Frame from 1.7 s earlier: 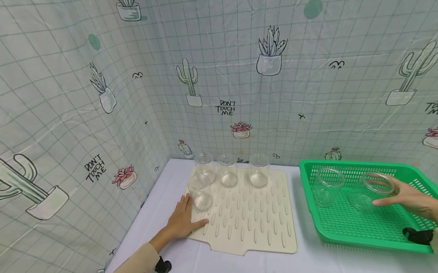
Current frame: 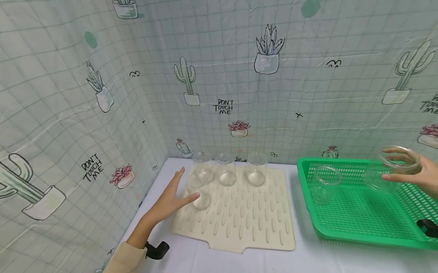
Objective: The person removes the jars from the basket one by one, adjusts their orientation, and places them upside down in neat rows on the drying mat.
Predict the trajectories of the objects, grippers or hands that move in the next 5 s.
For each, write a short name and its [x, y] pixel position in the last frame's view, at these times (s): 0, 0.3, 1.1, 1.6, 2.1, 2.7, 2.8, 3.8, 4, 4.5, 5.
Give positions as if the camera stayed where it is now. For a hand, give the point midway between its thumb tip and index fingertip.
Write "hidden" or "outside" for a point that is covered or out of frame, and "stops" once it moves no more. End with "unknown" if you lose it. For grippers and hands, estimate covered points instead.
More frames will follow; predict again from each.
clear plastic jar: [389, 169] [384, 166] [357, 167] [336, 171] [318, 174] [306, 180] [304, 181] [291, 184] stops
left hand: [193, 179] [201, 175] [225, 174] [245, 178] [261, 176] [280, 175] [281, 175] [283, 181] [282, 180] [278, 180] [278, 179]
right hand: [379, 160] [373, 158] [344, 165] [326, 170] [313, 173] [301, 178] [300, 179] [282, 186] [281, 186] [304, 178] [310, 177]

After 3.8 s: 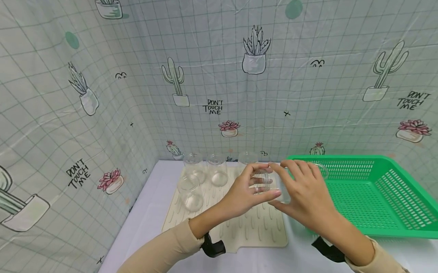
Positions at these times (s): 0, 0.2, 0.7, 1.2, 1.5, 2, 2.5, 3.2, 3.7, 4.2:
clear plastic jar: [281, 180] [280, 180] [280, 180] [280, 181] [281, 182] [281, 183] [280, 181] [268, 176] [255, 178] [239, 181]
left hand: [273, 178] [272, 178] [268, 177] [268, 176] [269, 176] [268, 175] [264, 174] [236, 167] [205, 169] [186, 186]
right hand: [272, 184] [271, 183] [293, 175] [299, 173] [297, 175] [293, 175] [292, 176] [280, 170] [266, 169] [250, 173]

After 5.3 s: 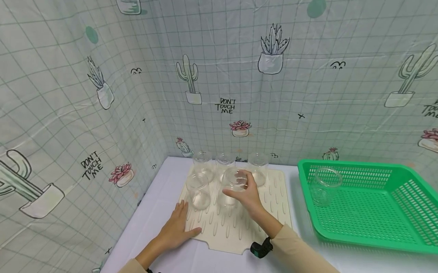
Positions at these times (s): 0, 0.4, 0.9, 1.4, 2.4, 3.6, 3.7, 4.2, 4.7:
right hand: [232, 179] [227, 182] [224, 183] [223, 184] [245, 165] [326, 149] [331, 151] [337, 164] [332, 176]

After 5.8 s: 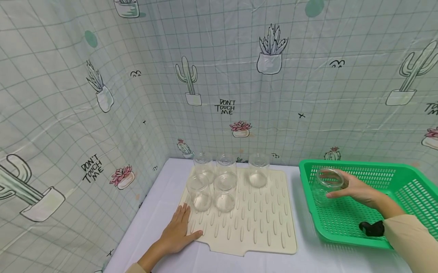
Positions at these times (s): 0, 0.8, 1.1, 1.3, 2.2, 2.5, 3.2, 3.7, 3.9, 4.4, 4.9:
clear plastic jar: [326, 188] [334, 179] [343, 175] [345, 172] [335, 167] [328, 166] [307, 165] [296, 166] [293, 167] [289, 172] [288, 176]
right hand: [325, 182] [332, 173] [338, 169] [341, 166] [328, 161] [320, 161] [300, 163] [290, 167] [287, 168] [284, 172] [284, 177]

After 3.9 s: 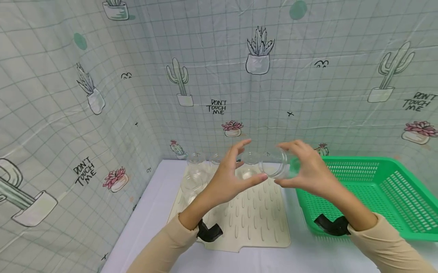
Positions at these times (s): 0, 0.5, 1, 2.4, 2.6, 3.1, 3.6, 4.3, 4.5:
clear plastic jar: [281, 163] [275, 167] [275, 171] [277, 167] [278, 167] [280, 166] [283, 169] stops
left hand: [259, 157] [276, 162] [279, 170] [266, 164] [265, 162] [267, 162] [268, 163] [264, 165] [261, 164]
right hand: [277, 164] [274, 168] [273, 173] [299, 157] [301, 159] [294, 165] stops

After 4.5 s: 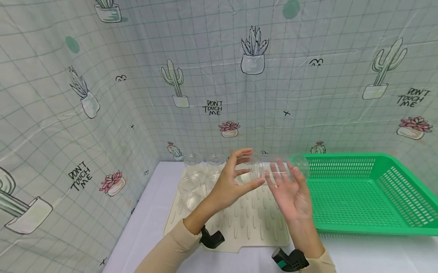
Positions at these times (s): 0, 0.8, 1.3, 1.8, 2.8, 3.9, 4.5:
clear plastic jar: [279, 168] [285, 172] [281, 172] [278, 172] [270, 172] [253, 186] [250, 188]
left hand: [258, 164] [218, 161] [192, 171] [185, 190] [192, 209] unknown
right hand: [293, 164] [296, 163] [291, 164] [288, 163] [280, 162] [254, 174] [249, 179]

